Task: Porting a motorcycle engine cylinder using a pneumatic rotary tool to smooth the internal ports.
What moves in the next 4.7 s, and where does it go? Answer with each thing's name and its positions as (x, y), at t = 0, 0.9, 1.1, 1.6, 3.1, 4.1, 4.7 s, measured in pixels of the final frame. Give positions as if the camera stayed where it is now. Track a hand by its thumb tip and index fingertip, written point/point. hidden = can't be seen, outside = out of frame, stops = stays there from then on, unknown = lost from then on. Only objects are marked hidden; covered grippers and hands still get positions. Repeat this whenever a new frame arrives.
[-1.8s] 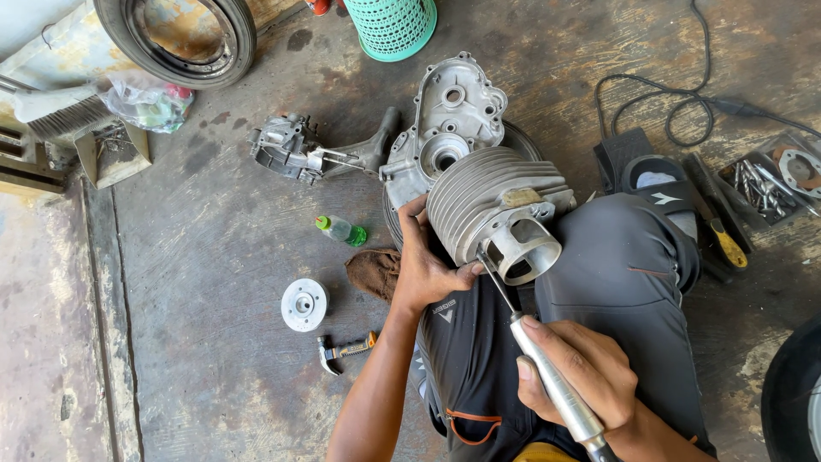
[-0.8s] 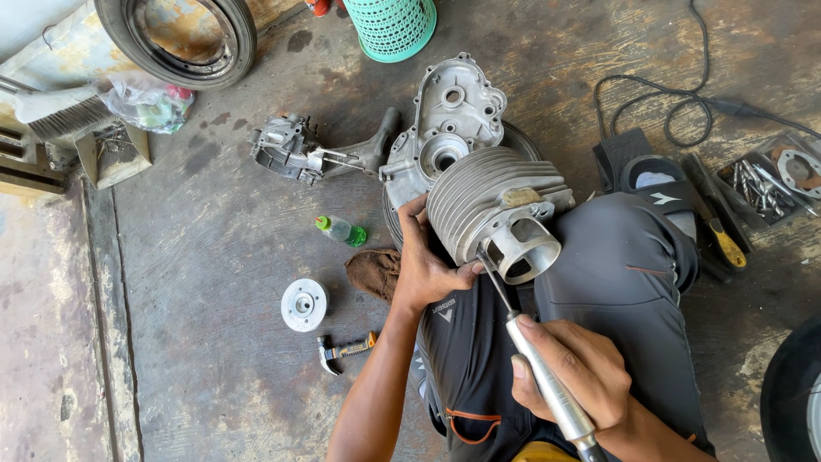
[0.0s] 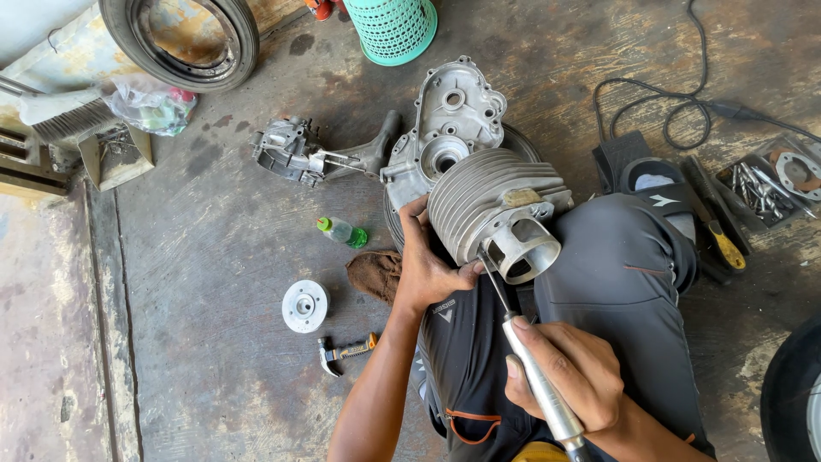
finned metal engine cylinder: (498, 213) (498, 212) (497, 212) (497, 212) (502, 216) (499, 211) (484, 203)
silver rotary tool with black hose: (540, 376) (541, 375) (540, 376) (539, 375) (623, 372) (619, 367) (696, 257)
left hand: (483, 268)/(434, 197) (484, 268)/(434, 196) (482, 267)/(434, 196) (483, 267)/(434, 197) (483, 272)/(437, 200) (481, 268)/(434, 195) (453, 242)/(422, 185)
right hand: (510, 355)/(521, 319) (510, 356)/(521, 317) (510, 354)/(521, 317) (510, 353)/(521, 315) (588, 363)/(606, 325) (587, 352)/(603, 314) (653, 248)/(682, 193)

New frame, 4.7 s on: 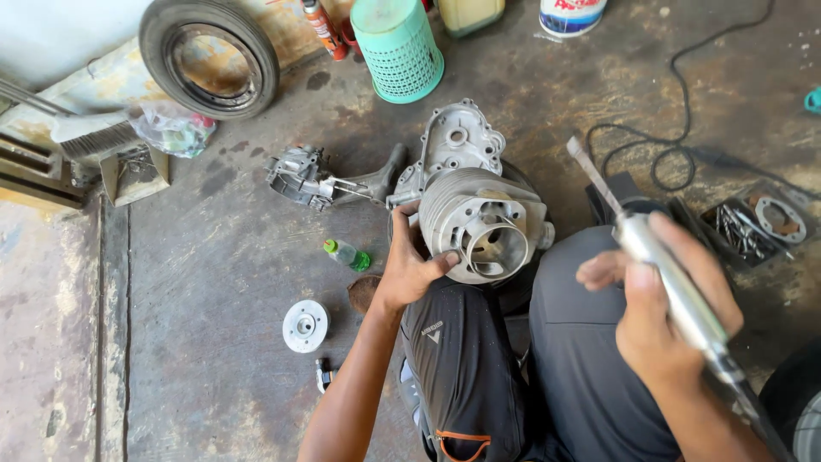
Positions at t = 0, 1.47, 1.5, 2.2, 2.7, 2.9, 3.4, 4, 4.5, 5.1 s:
finned metal engine cylinder: (482, 226) (469, 258) (469, 258) (467, 254) (462, 255) (461, 254) (462, 252) (464, 254) (469, 251) (473, 247)
silver rotary tool with black hose: (668, 280) (530, 205) (530, 206) (530, 208) (521, 225) (517, 226) (517, 223) (512, 221) (520, 212) (525, 197)
left hand: (452, 260)/(426, 206) (443, 258)/(459, 196) (443, 258)/(459, 196) (438, 262)/(446, 191) (430, 272)/(440, 201) (430, 270)/(442, 200) (427, 261)/(444, 200) (426, 249)/(455, 194) (432, 241)/(460, 192) (437, 226)/(459, 189)
right hand: (631, 270)/(656, 222) (495, 232)/(493, 194) (495, 233)/(493, 194) (494, 241)/(494, 192) (484, 275)/(485, 208) (480, 271)/(482, 207) (476, 264)/(483, 200) (467, 250)/(482, 193) (475, 238)/(488, 183) (481, 223)/(495, 174)

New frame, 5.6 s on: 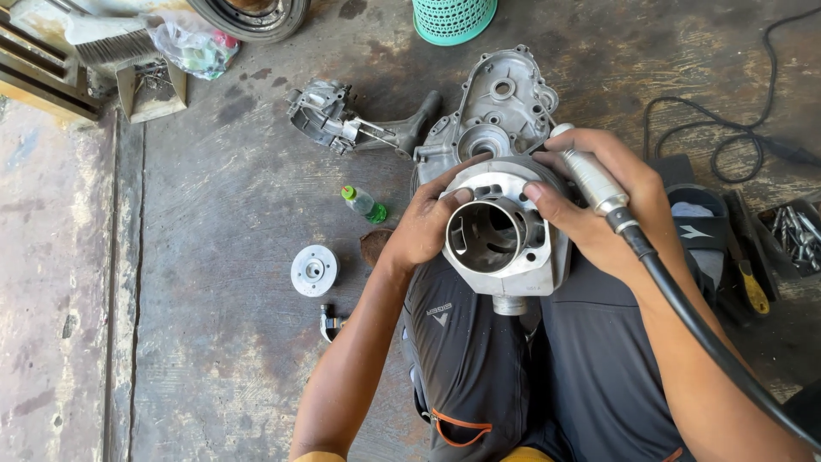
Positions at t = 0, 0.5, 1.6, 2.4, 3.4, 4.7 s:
finned metal engine cylinder: (505, 231) (504, 229) (505, 250) (484, 252) (494, 263) (475, 181)
silver rotary tool with black hose: (591, 178) (593, 173) (581, 183) (548, 189) (553, 197) (619, 181)
left hand: (465, 198)/(486, 162) (463, 185)/(480, 163) (487, 239)/(444, 185) (470, 237)/(449, 179) (487, 234)/(461, 201) (401, 196)/(397, 159)
right hand: (532, 202)/(552, 145) (535, 189)/(551, 138) (554, 222)/(545, 162) (522, 215)/(508, 176) (524, 226)/(508, 188) (580, 169)/(598, 136)

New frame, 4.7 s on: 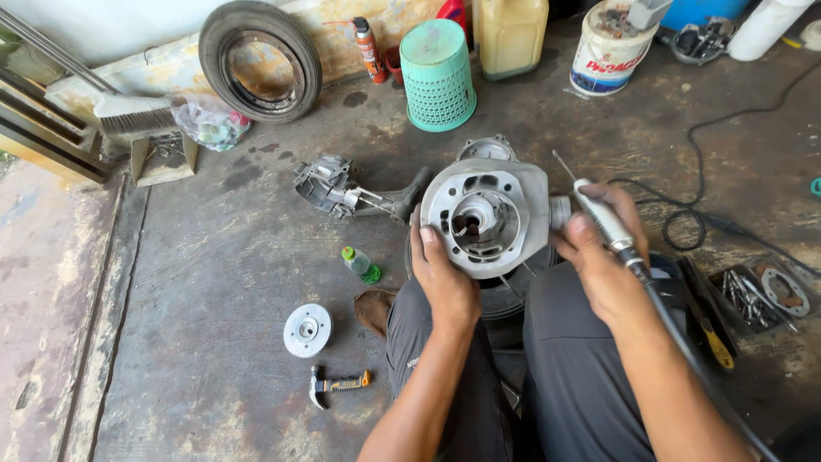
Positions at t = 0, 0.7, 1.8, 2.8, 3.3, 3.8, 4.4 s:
finned metal engine cylinder: (488, 217) (517, 207) (491, 250) stops
silver rotary tool with black hose: (603, 217) (606, 228) (552, 207) (553, 225) stops
left hand: (427, 226)/(418, 200) (458, 240)/(439, 208) (465, 245)/(451, 223) (488, 308)/(438, 203) (467, 292)/(447, 227) (476, 296)/(476, 245) (484, 304)/(470, 246)
right hand: (572, 207)/(584, 184) (556, 228)/(578, 191) (519, 244)/(517, 193) (526, 273)/(520, 205) (533, 265)/(526, 206) (529, 245)/(526, 209) (528, 262)/(522, 211)

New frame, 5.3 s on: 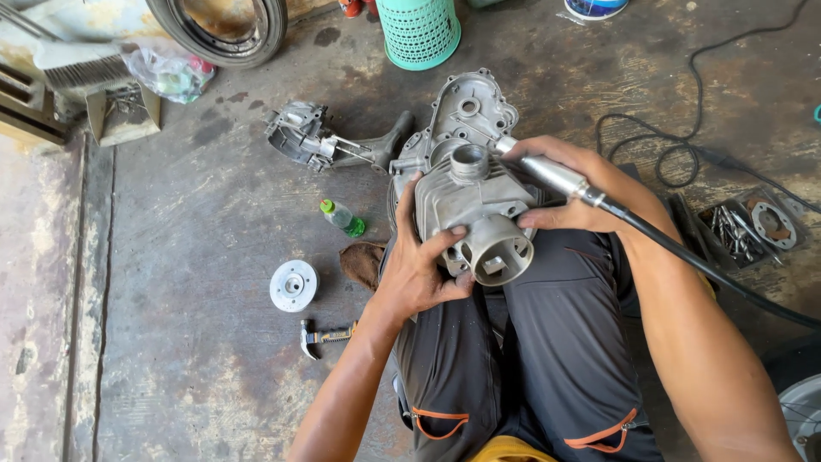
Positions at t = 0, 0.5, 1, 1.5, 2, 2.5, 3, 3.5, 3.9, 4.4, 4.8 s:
finned metal engine cylinder: (476, 216) (475, 217) (477, 217) (477, 216) (472, 225) (439, 156) (443, 142) (500, 125) (536, 106) (560, 125) (620, 116)
silver rotary tool with black hose: (546, 169) (610, 187) (652, 337) (701, 312) (604, 172) (527, 91) (509, 73) (574, 75) (617, 49) (652, 69) (747, 54)
aluminium crankcase half with two long studs: (459, 128) (459, 128) (459, 128) (459, 128) (459, 128) (459, 128) (459, 128) (459, 128) (459, 128) (459, 128) (468, 156)
left hand: (482, 272)/(464, 227) (479, 279)/(466, 233) (481, 283)/(464, 233) (482, 279)/(462, 228) (482, 279)/(465, 239) (452, 225)/(433, 166) (442, 204)/(400, 131) (485, 202)/(465, 105) (538, 207)/(477, 49) (547, 217)/(492, 75) (439, 181)/(427, 205)
right hand: (522, 224)/(508, 155) (558, 214)/(583, 150) (608, 323)/(627, 297) (674, 303)/(670, 286) (579, 145)/(586, 119) (482, 84)/(476, 61) (462, 69)/(472, 46) (524, 82)/(530, 52) (568, 64)/(565, 27) (601, 72)/(594, 61) (681, 58)/(683, 39)

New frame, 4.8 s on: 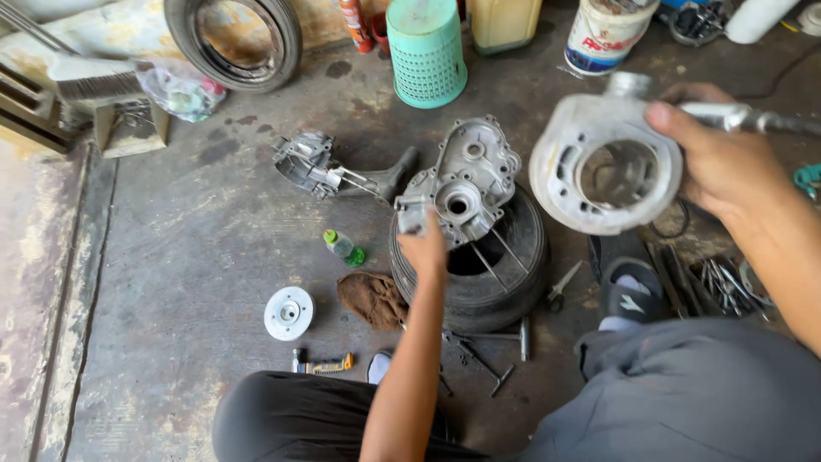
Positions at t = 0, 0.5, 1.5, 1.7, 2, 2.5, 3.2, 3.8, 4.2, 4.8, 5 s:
finned metal engine cylinder: (605, 160) (605, 206) (700, 214) (692, 216) (644, 216) (613, 211) (543, 211) (484, 241) (476, 256) (516, 207) (542, 209)
silver rotary tool with black hose: (718, 115) (689, 169) (809, 218) (787, 222) (725, 213) (683, 200) (605, 170) (531, 200) (518, 214) (572, 189) (601, 197)
aluminium crankcase half with two long studs: (462, 184) (460, 203) (541, 126) (548, 129) (548, 138) (549, 147) (535, 145) stops
left hand: (432, 206)/(419, 228) (450, 216)/(414, 173) (530, 124)/(496, 137) (538, 130)/(505, 140) (540, 143)/(505, 144) (543, 162)/(501, 151) (496, 135)/(524, 164) (430, 204)/(437, 218) (418, 209)/(424, 229) (409, 99)/(407, 121) (417, 79)/(421, 105)
right hand: (661, 114)/(663, 96) (647, 176)/(656, 155) (773, 202)/(783, 192) (755, 207)/(768, 200) (694, 209)/(706, 196) (651, 202)/(661, 184) (555, 177)/(569, 157) (486, 208)/(500, 186) (480, 224)/(490, 199) (545, 191)/(553, 175) (577, 195)/(586, 182)

